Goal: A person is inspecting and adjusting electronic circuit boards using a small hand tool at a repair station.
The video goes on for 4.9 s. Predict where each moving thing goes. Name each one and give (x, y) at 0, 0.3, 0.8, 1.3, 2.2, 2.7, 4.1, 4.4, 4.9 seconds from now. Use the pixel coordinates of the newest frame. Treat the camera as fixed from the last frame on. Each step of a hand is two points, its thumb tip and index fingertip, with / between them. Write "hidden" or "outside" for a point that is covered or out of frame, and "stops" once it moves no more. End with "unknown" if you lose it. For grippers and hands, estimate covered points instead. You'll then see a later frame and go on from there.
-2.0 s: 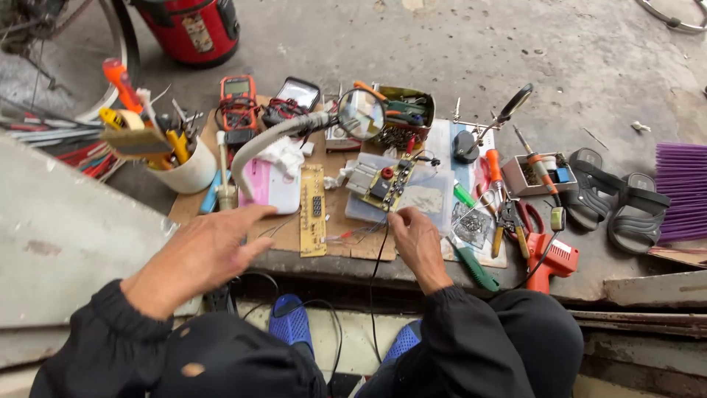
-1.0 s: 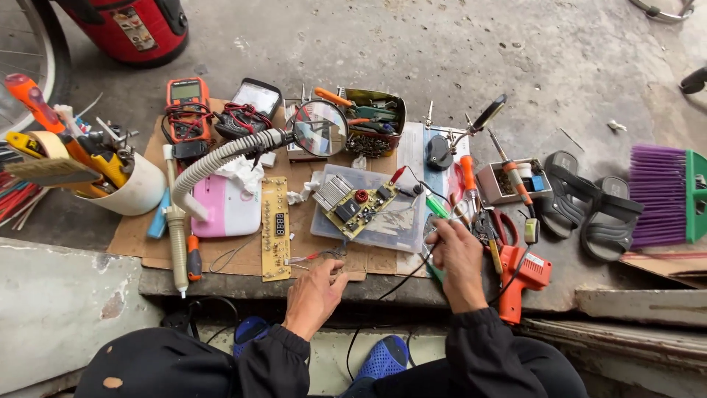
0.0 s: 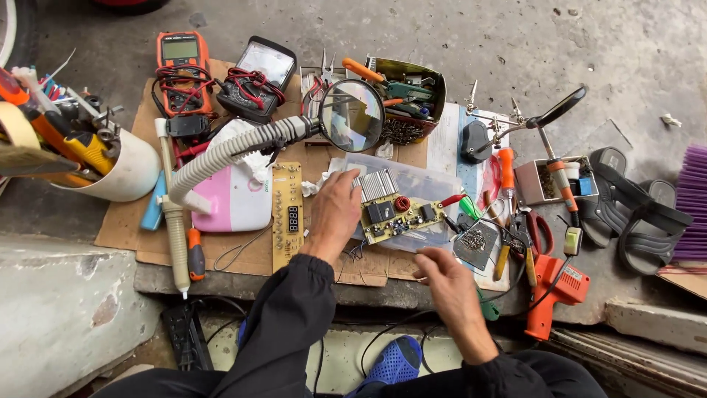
circuit board with metal heatsink: (395, 213) (391, 213) (396, 228) (383, 273) (375, 306) (374, 304) (379, 268) (384, 257) (407, 247)
left hand: (358, 188)/(355, 170) (352, 199)/(356, 175) (354, 214)/(351, 209) (349, 289)/(339, 280) (347, 337)/(340, 325) (345, 334)/(340, 324) (339, 280)/(333, 269) (342, 262)/(337, 249) (388, 261)/(383, 248)
right hand: (421, 259)/(413, 254) (399, 255)/(396, 250) (408, 261)/(403, 254) (408, 292)/(406, 282) (406, 300)/(406, 293) (405, 297)/(405, 293) (417, 296)/(411, 282) (426, 289)/(415, 274) (427, 285)/(417, 275)

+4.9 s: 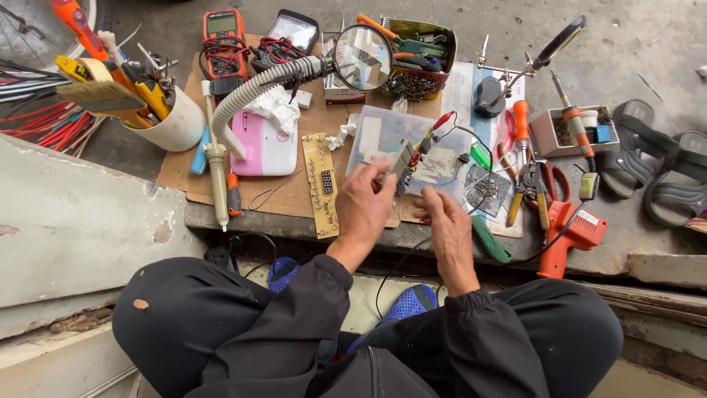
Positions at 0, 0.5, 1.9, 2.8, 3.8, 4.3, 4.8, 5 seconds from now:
circuit board with metal heatsink: (409, 164) (415, 182) (534, 247) (498, 171) (473, 130) (455, 127) stops
long narrow display circuit board: (320, 185) (320, 185) (372, 217) (341, 296) (331, 278) (325, 259) (340, 239) (343, 237)
bunch of thin connecting wires: hidden (352, 217) (418, 219) (376, 223) (365, 197) (378, 186) (387, 167) (390, 166)
left hand: (392, 175)/(389, 169) (428, 225)/(426, 213) (331, 201)/(347, 179) (364, 268)/(392, 244) (347, 219)/(366, 206) (392, 211)/(399, 178) (392, 163)/(395, 176) (392, 158)/(396, 172)
right hand: (424, 188)/(419, 189) (423, 195)/(436, 213) (566, 278)/(554, 265) (567, 194)/(535, 204) (522, 136)/(497, 144) (500, 142)/(481, 147) (507, 143)/(492, 126) (505, 139)/(487, 129)

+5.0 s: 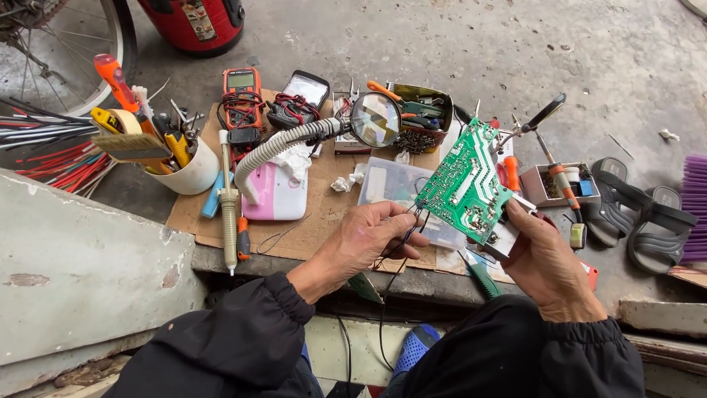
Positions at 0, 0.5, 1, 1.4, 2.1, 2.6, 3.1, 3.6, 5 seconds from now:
circuit board with metal heatsink: (467, 186) (473, 180) (483, 180) (470, 175) (434, 196) stops
long narrow display circuit board: (365, 287) (368, 284) (371, 287) (364, 290) (357, 282) (354, 271) (342, 263) (348, 288) (357, 278)
bunch of thin connecting wires: (410, 222) (415, 220) (411, 224) (384, 215) (370, 211) (370, 211) (370, 211) (370, 211) (358, 220)
left hand: (413, 217)/(416, 229) (414, 230)/(418, 237) (400, 236)/(401, 249) (376, 244)/(376, 239) (346, 215)/(350, 207) (336, 289)/(321, 278) (330, 266)/(324, 268) (323, 258)/(318, 244) (344, 229)/(345, 234)
right hand: (509, 201)/(491, 191) (513, 199)/(497, 185) (523, 199)/(513, 184) (502, 184)/(489, 184) (446, 211)/(440, 216) (443, 230)/(441, 237) (352, 301)/(368, 266) (354, 328)/(373, 291) (374, 317)/(384, 283)

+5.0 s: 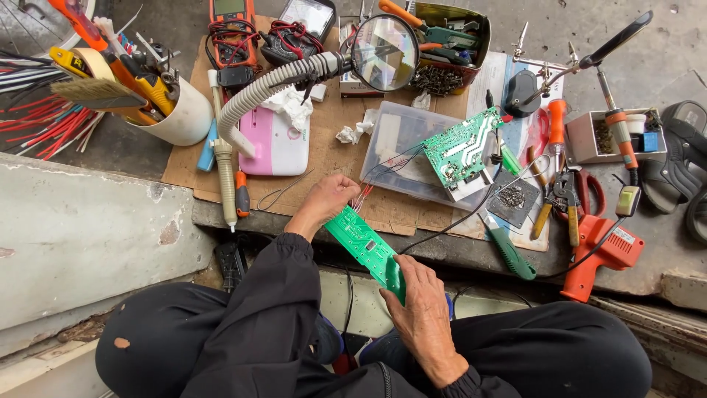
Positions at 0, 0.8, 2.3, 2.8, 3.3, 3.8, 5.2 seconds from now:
long narrow display circuit board: (367, 248) (372, 254) (382, 259) (386, 259) (388, 262) (388, 262) (391, 268)
bunch of thin connecting wires: (370, 182) (373, 182) (394, 165) (400, 159) (405, 161) (405, 160) (403, 178)
left hand: (354, 192)/(355, 197) (361, 198)/(365, 194) (385, 169)/(387, 172) (393, 160)/(391, 163) (401, 159)/(398, 168) (400, 160)/(403, 162) (409, 192)/(399, 182)
right hand: (383, 292)/(395, 257) (386, 296)/(398, 261) (394, 304)/(408, 267) (396, 305)/(412, 267) (397, 306)/(412, 270) (398, 306)/(412, 270) (406, 314)/(419, 279)

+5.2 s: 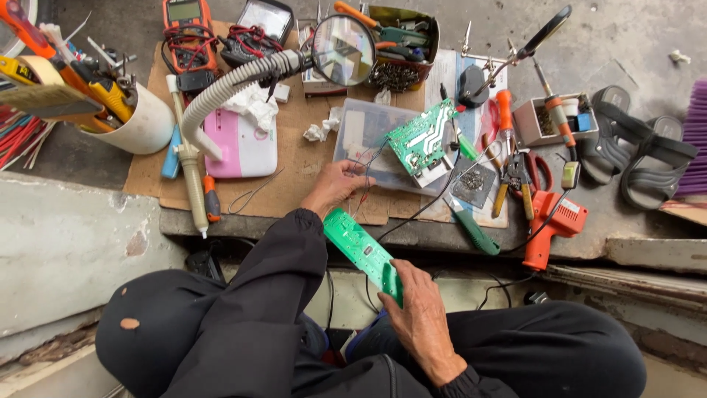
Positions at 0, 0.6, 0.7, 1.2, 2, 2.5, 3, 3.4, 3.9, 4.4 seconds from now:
bunch of thin connecting wires: (368, 168) (358, 182) (358, 182) (355, 187) (358, 189) (356, 183) (360, 167) stops
left hand: (375, 181)/(365, 173) (352, 200)/(356, 195) (349, 204)/(355, 194) (342, 208)/(347, 206) (346, 217)/(348, 220) (343, 202)/(332, 209) (354, 188)/(355, 194) (349, 171)/(354, 178) (363, 164)/(362, 180) (355, 170)/(355, 174)

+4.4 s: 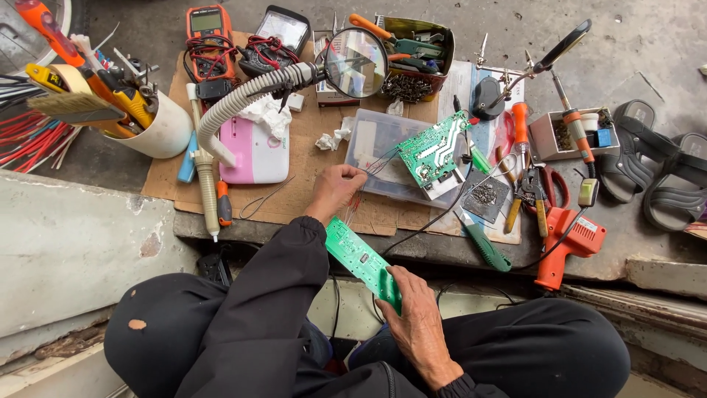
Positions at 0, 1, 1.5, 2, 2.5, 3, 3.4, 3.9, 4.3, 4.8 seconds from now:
long narrow display circuit board: (363, 262) (361, 260) (333, 228) (351, 225) stops
bunch of thin connecting wires: (370, 170) (364, 186) (369, 160) (394, 145) (393, 145) (392, 143) (390, 147) (391, 147) (389, 151) (390, 154)
left hand: (364, 177)/(364, 181) (364, 204)/(358, 210) (359, 158)/(349, 147) (391, 146)/(394, 149) stops
right hand: (378, 302)/(388, 267) (377, 307)/(388, 272) (351, 263)/(355, 233) (413, 179)/(430, 157) (411, 167)/(442, 142) stops

